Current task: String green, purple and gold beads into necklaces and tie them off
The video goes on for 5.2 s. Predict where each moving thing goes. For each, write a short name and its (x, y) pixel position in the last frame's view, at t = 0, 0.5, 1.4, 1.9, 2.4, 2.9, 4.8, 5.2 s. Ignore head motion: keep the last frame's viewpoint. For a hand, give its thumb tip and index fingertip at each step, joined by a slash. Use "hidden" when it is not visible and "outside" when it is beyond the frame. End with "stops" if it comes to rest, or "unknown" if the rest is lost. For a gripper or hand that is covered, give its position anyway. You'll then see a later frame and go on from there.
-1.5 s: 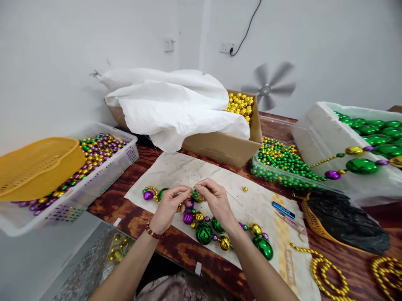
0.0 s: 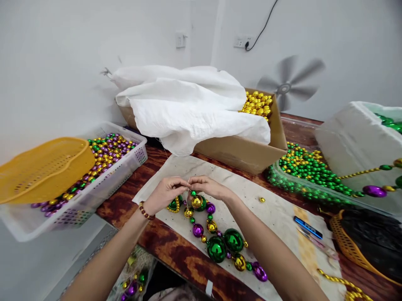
green, purple and gold bead necklace: (212, 234) (213, 233) (217, 235) (215, 233) (215, 235) (217, 233) (311, 197) hidden
left hand: (190, 189)/(192, 189) (188, 185)/(189, 187) (193, 189)/(196, 191) (179, 176)/(179, 179) (185, 195)/(186, 197) (183, 174)/(181, 181) unknown
right hand: (188, 187)/(187, 191) (189, 189)/(189, 193) (190, 197)/(186, 200) (198, 188)/(198, 194) (206, 190)/(204, 194) (211, 190)/(211, 198) unknown

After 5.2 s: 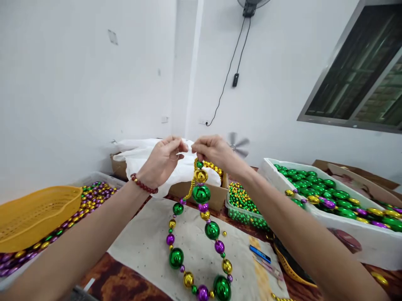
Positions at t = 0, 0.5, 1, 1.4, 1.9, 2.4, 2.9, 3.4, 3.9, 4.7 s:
green, purple and gold bead necklace: (200, 230) (187, 239) (182, 248) (179, 252) (185, 240) (195, 217) (192, 203) (188, 232) (193, 252) (182, 261)
left hand: (185, 138)/(181, 148) (182, 157)/(179, 166) (187, 188)/(190, 187) (185, 198)/(200, 212) (201, 185)/(202, 182) (218, 127)/(207, 130) (207, 109)/(205, 116) (222, 176)/(215, 170) (219, 208)/(215, 207) (204, 219)/(200, 221)
right hand: (193, 148)/(195, 157) (182, 171)/(186, 179) (171, 185)/(179, 193) (183, 186)/(189, 193) (194, 167)/(197, 173) (198, 113)/(196, 119) (205, 99)/(206, 102) (210, 163)/(213, 170) (212, 197)/(213, 203) (212, 224)/(210, 229)

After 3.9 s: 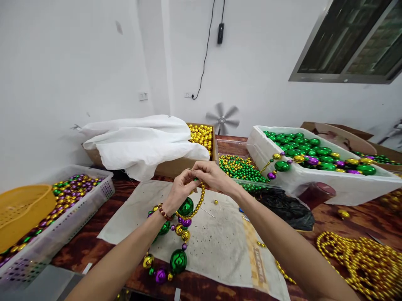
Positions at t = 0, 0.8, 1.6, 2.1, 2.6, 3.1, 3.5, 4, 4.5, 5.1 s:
green, purple and gold bead necklace: (176, 227) (169, 236) (169, 247) (169, 245) (168, 246) (173, 245) (174, 244) stops
left hand: (202, 181)/(198, 181) (190, 194)/(187, 196) (192, 209)/(188, 210) (189, 210)/(186, 212) (189, 212)/(187, 215) (188, 202)/(185, 201) (190, 203)/(187, 200) (197, 207)/(192, 206) (195, 209)/(190, 208) (192, 206)/(191, 208)
right hand: (193, 172)/(195, 178) (197, 197)/(195, 202) (195, 220)/(192, 221) (194, 205)/(191, 217) (196, 199)/(192, 205) (199, 201)/(195, 208) (200, 203)/(197, 210) (194, 198)/(191, 204) (196, 214)/(193, 219) (194, 206)/(192, 208)

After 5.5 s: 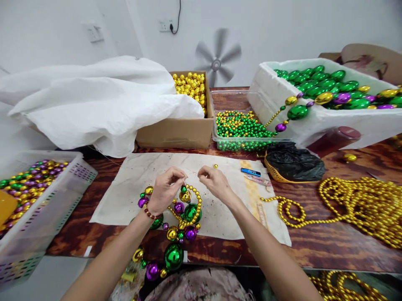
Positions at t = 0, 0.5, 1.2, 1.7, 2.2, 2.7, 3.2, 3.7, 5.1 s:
left hand: (185, 178)/(184, 181) (185, 179)/(182, 181) (192, 181)/(187, 180) (187, 179)/(182, 181) (185, 185)/(179, 185) (179, 182)/(180, 187) (177, 183)/(176, 185) (181, 182)/(176, 185) (200, 170)/(192, 173)
right hand: (199, 179)/(199, 179) (203, 174)/(205, 174) (194, 162)/(193, 164) (187, 182)/(183, 186) (187, 189)/(187, 193) (183, 183)/(181, 181) (194, 174)/(195, 173) (192, 179)/(195, 178) (259, 180)/(259, 181)

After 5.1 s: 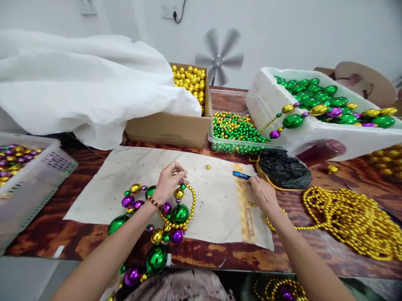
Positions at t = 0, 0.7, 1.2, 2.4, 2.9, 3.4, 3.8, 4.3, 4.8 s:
blue lighter: (241, 176) (241, 176) (241, 176) (241, 176) (241, 176) (241, 176) (238, 173) (237, 171) (204, 183)
small metal scissors: (250, 183) (193, 182) (190, 183) (242, 191) stops
left hand: (192, 171)/(183, 173) (190, 172)/(186, 175) (189, 173)/(187, 175) (122, 197)/(118, 198) unknown
right hand: (249, 184)/(249, 184) (199, 187)/(198, 189) (195, 188)/(201, 191) (241, 195)/(239, 193) unknown

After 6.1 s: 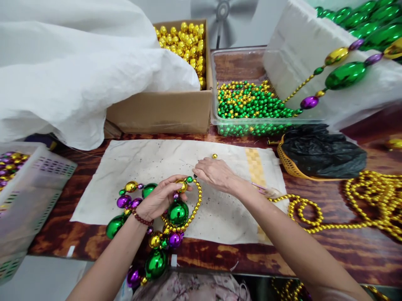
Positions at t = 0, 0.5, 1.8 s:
blue lighter: (199, 175) (198, 175) (248, 158)
left hand: (185, 184)/(188, 180) (184, 185)/(188, 180) (174, 183)/(177, 171)
right hand: (192, 170)/(198, 176) (193, 171)/(198, 176) (253, 160)/(247, 157)

